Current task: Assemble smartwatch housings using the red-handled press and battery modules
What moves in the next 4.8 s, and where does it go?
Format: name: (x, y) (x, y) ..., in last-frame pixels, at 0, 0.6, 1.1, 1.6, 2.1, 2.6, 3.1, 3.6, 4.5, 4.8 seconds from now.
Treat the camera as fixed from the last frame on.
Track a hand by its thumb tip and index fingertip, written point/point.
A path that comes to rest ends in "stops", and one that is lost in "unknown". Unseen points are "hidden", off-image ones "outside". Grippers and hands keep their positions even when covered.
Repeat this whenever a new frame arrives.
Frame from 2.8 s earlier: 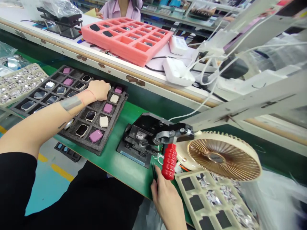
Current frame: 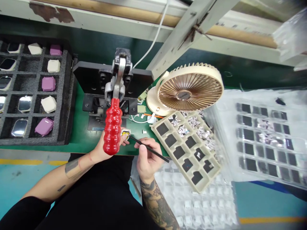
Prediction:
black tweezers: (149, 148) (149, 146) (146, 147) (144, 141) (153, 143) outside (143, 143) (133, 130) stops
cream smartwatch housing: (125, 134) (125, 134) (125, 134) (126, 135) (125, 134) (125, 134) (124, 135) (125, 135) (126, 138) (129, 140)
left hand: (129, 136)/(128, 132) (127, 136)/(126, 127) (127, 136)/(127, 128) (127, 138)/(127, 130) (126, 140)/(125, 126) (127, 136)/(126, 129) (125, 136)/(126, 133) (126, 136)/(125, 129) (126, 141)/(126, 136) (130, 143)/(132, 142)
right hand: (141, 144)/(141, 143) (141, 143)/(139, 140) (137, 144)/(136, 140) (138, 138)/(136, 134) (145, 141)/(145, 136) outside (140, 146)/(138, 137) (148, 139)/(148, 130) (182, 133)/(181, 133) (184, 136)/(183, 135)

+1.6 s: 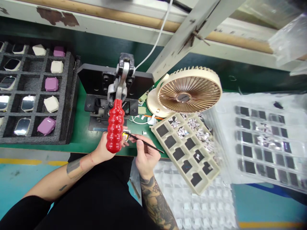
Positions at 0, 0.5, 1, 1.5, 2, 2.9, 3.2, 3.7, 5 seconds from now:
black tweezers: (144, 142) (153, 143) outside (143, 144) (133, 131) stops
cream smartwatch housing: (126, 135) (126, 134) (125, 135) (124, 136) (125, 136) (126, 139) (129, 141) (130, 143) (122, 139)
left hand: (127, 139)/(128, 130) (126, 140)/(125, 127) (127, 137)/(126, 129) (126, 136)/(126, 133) (126, 136)/(125, 130) (126, 141)/(126, 137) (130, 144)/(132, 142) (132, 145)/(134, 144) (127, 143)/(121, 137)
right hand: (138, 139)/(136, 135) (145, 141)/(145, 136) outside (140, 146)/(138, 138) (148, 140)/(148, 131) (182, 134)/(181, 134) (183, 137)/(182, 136) (141, 142)/(138, 143) (185, 218)/(185, 213)

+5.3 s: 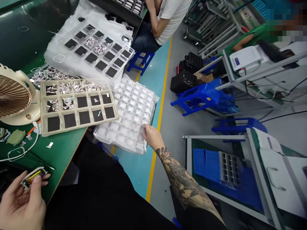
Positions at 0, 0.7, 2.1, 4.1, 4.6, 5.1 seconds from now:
black tweezers: (41, 160) (41, 160) (41, 160) (41, 160) (41, 160) (48, 159)
cream smartwatch housing: (20, 191) outside outside outside hidden hidden
cream watch back cover: (144, 130) outside outside outside hidden hidden
right hand: (144, 131)/(143, 126) (27, 189)/outside unknown

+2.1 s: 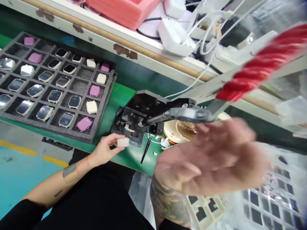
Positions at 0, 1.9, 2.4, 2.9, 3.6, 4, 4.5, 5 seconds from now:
red press handle: (261, 63) hidden hidden (156, 141) stops
black tweezers: (146, 149) (146, 149) (146, 149) (149, 158) (159, 168) (154, 166) (163, 171) (202, 192)
cream smartwatch housing: (123, 142) (128, 127) hidden hidden hidden hidden hidden hidden
cream smartwatch housing: (74, 101) (74, 101) (74, 101) (72, 102) (132, 148) (130, 146) (131, 145) (133, 147)
cream watch back cover: (123, 142) (128, 127) hidden hidden hidden hidden hidden hidden
left hand: (124, 149)/(124, 139) (80, 73)/(82, 67) (80, 95)/(77, 94) (77, 104)/(73, 98) (134, 150)/(135, 145) (133, 150)/(133, 143) (134, 147)/(132, 137) (133, 145)/(132, 139)

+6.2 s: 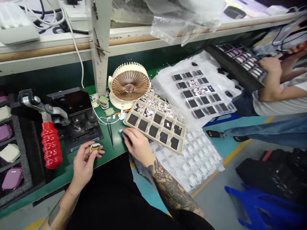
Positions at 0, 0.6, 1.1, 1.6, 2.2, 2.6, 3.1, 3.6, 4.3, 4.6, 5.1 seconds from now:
cream smartwatch housing: (95, 148) (97, 150) (97, 151) (98, 149) (101, 152) (97, 155) (96, 153) (89, 156) (103, 146) (98, 143) (78, 147)
cream watch back cover: hidden hidden hidden hidden hidden hidden hidden hidden (192, 168) (207, 166) (104, 147)
left hand: (96, 149)/(93, 143) (98, 151)/(95, 147) (100, 152)/(96, 147) (102, 150)/(104, 146) (104, 153)/(106, 150) (101, 154)/(103, 151) (100, 152)/(102, 151) (95, 153)/(95, 158) (108, 148)/(103, 138) (104, 146)/(97, 133) (84, 152)/(79, 140)
right hand: (125, 137)/(120, 131) (161, 123)/(158, 119) (170, 123)/(167, 122) (168, 123)/(168, 124) (105, 148)/(106, 149) (102, 150)/(103, 152) (102, 148)/(100, 150) (95, 159)/(88, 152) (188, 170)/(187, 163) (203, 168)/(203, 162) (109, 149)/(107, 143)

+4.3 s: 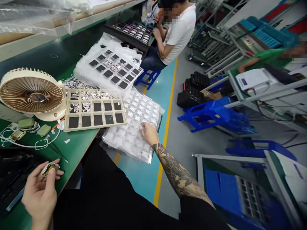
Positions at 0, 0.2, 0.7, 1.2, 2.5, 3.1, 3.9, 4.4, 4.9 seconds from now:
cream smartwatch housing: hidden hidden hidden hidden hidden (26, 172) (7, 205) outside outside
cream smartwatch housing: (50, 169) (42, 171) (9, 198) (8, 207) (19, 207) (18, 207) (9, 178) (9, 178) hidden
cream watch back cover: hidden hidden hidden hidden hidden (26, 172) (7, 205) outside outside
cream watch back cover: (142, 127) (146, 119) (38, 173) (7, 206) (18, 206) (18, 207) (9, 178) (9, 178) hidden
left hand: (57, 167)/(47, 162) (49, 169)/(37, 162) (19, 196)/(13, 187) (12, 208)/(11, 194) (33, 201)/(25, 194) (31, 202)/(21, 193) (16, 201)/(21, 201) outside outside
right hand: (142, 129)/(140, 125) (146, 122)/(145, 118) (51, 170)/(42, 166) (27, 196)/(13, 194) (10, 159)/(5, 150) (33, 171)/(20, 172) (27, 189)/outside unknown

